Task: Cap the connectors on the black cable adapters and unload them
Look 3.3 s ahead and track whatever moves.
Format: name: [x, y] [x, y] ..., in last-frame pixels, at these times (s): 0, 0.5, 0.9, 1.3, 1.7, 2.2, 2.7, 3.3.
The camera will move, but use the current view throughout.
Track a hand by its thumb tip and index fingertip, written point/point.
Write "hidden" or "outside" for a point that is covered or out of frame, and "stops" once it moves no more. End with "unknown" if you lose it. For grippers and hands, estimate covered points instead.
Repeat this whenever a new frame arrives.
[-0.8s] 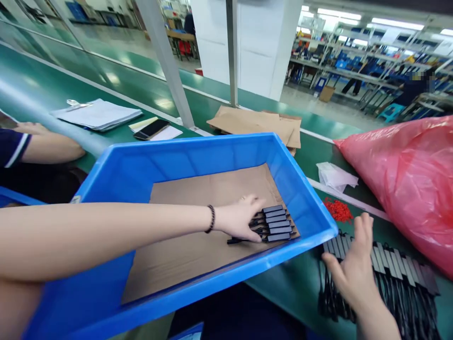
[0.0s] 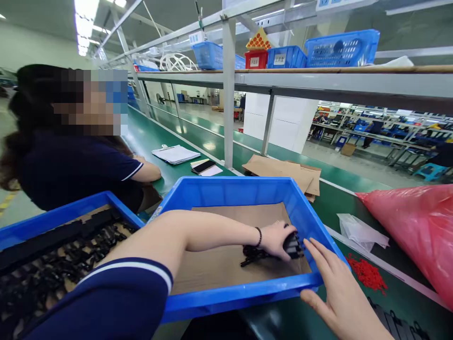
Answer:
small bunch of black cable adapters: [277, 248] [247, 196] [241, 199] [236, 191] [232, 183] stops
left hand: [290, 264]/[297, 232] [244, 162]/[257, 166] [242, 179]/[253, 182] unknown
right hand: [303, 284]/[306, 243] [240, 195]/[248, 140] [241, 199]/[241, 165] [248, 178]/[241, 180] [240, 198]/[237, 197] [239, 199]/[239, 202] [246, 181]/[240, 198] [241, 212]/[238, 202]

